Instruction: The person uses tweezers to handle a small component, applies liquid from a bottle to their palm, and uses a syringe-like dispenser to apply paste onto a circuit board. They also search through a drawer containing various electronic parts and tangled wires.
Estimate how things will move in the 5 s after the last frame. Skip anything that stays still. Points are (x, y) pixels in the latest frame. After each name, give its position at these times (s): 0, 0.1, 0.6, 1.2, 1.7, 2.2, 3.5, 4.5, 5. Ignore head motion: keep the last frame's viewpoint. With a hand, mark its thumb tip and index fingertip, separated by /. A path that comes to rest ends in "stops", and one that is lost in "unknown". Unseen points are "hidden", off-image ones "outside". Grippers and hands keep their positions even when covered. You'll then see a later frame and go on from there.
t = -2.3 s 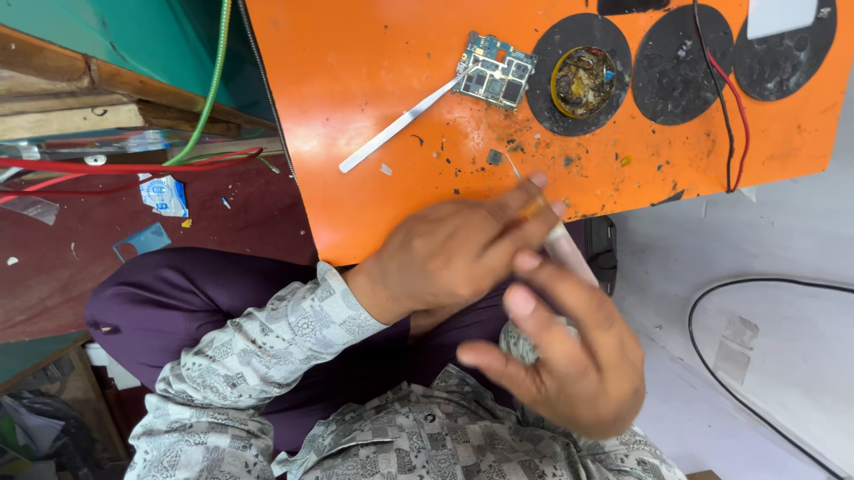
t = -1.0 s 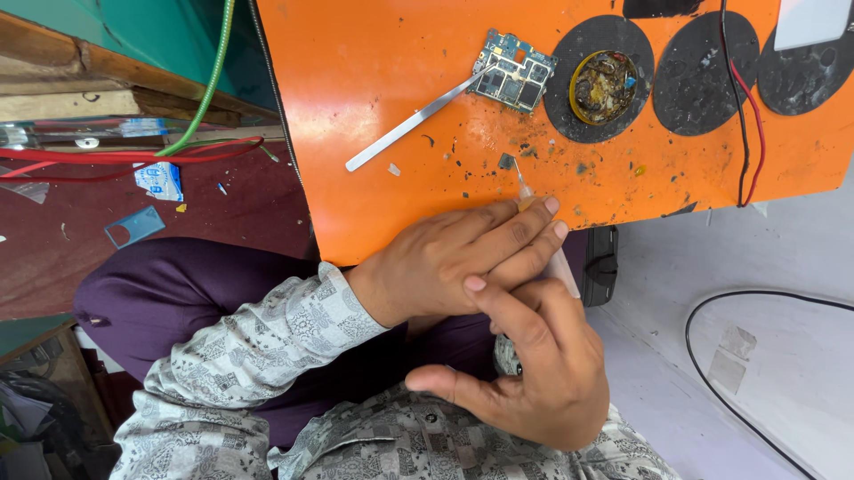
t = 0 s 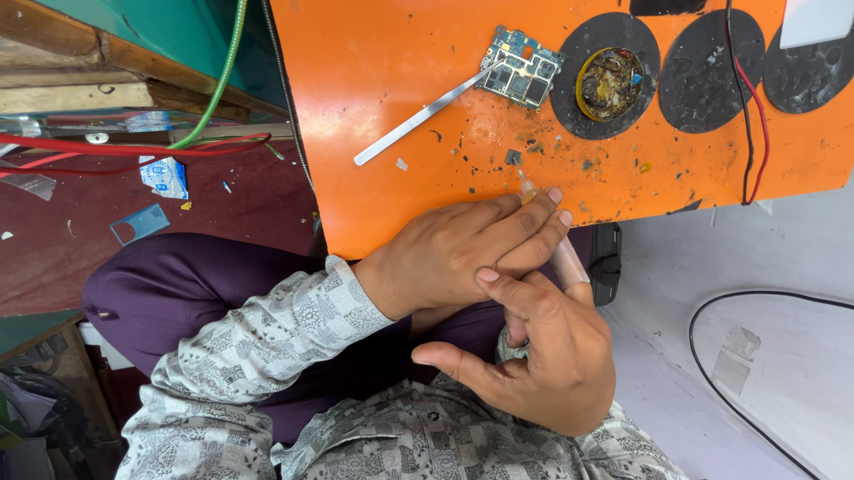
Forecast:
syringe-like paste dispenser: (559, 244) (559, 243) (560, 244) (553, 269) (508, 259) (385, 170) hidden hidden (293, 236)
metal tweezers: (419, 119) (419, 119) (419, 119) (419, 119) (419, 119) (419, 119) (398, 104) (480, 180) (559, 148)
left hand: (522, 270)/(565, 215) (525, 273)/(564, 216) (531, 272)/(566, 219) (519, 254)/(563, 230) (486, 254)/(516, 229) (380, 116)/(395, 61) (372, 130)/(349, 118) (418, 179)/(411, 168) (222, 295)/(202, 256)
right hand: (420, 358)/(490, 280) (417, 363)/(490, 281) (421, 363)/(493, 284) (410, 426)/(460, 344) (406, 466)/(419, 427) (474, 475)/(485, 460) (400, 251)/(426, 259) (516, 268)/(562, 251) (559, 161)/(565, 145)

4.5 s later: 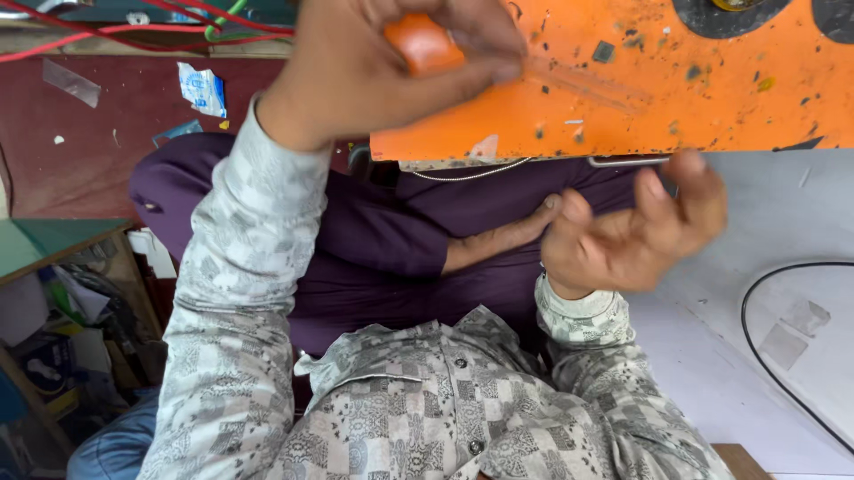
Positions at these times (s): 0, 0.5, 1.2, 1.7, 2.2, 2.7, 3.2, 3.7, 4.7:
syringe-like paste dispenser: hidden (341, 133) hidden hidden hidden hidden (264, 108) (378, 172) hidden
metal tweezers: (567, 80) (663, 55) (598, 132) (579, 172) (604, 219) (608, 208) (629, 132) (660, 93) (572, 72)
left hand: (495, 69)/(489, 53) (265, 188)/(244, 142) (379, 82)/(373, 71) outside outside (405, 13)/outside (245, 131)/(267, 87) (289, 251)/(305, 165) (430, 183)/(418, 73)
right hand: (588, 195)/(651, 177) (665, 69)/(678, 45) (596, 103)/(643, 93) (576, 138)/(643, 129) (575, 181)/(622, 187) (576, 164)/(635, 168) (612, 103)/(656, 101) (640, 92)/(665, 65) (614, 108)/(630, 73)

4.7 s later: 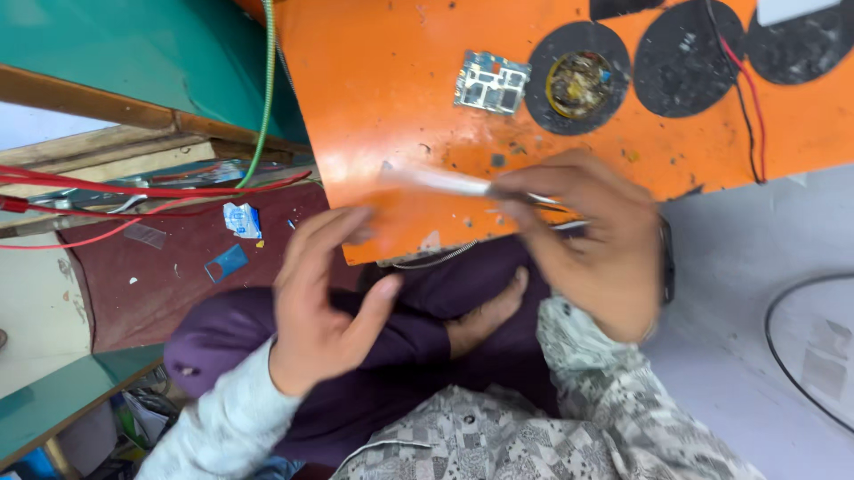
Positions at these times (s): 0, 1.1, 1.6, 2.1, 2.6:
metal tweezers: (474, 187) (398, 151) (403, 147) (391, 144) (378, 146)
small dark square chip: (498, 160) (498, 160) (486, 150) stops
left hand: (393, 281)/(364, 209) (439, 150)/(418, 112) (444, 146)/(434, 139) (428, 143)/(420, 134) (421, 148)/(409, 139)
right hand: (513, 204)/(512, 182) (508, 174)/(520, 140) (497, 163)/(502, 141) (491, 172)/(494, 164) (478, 179)/(481, 168)

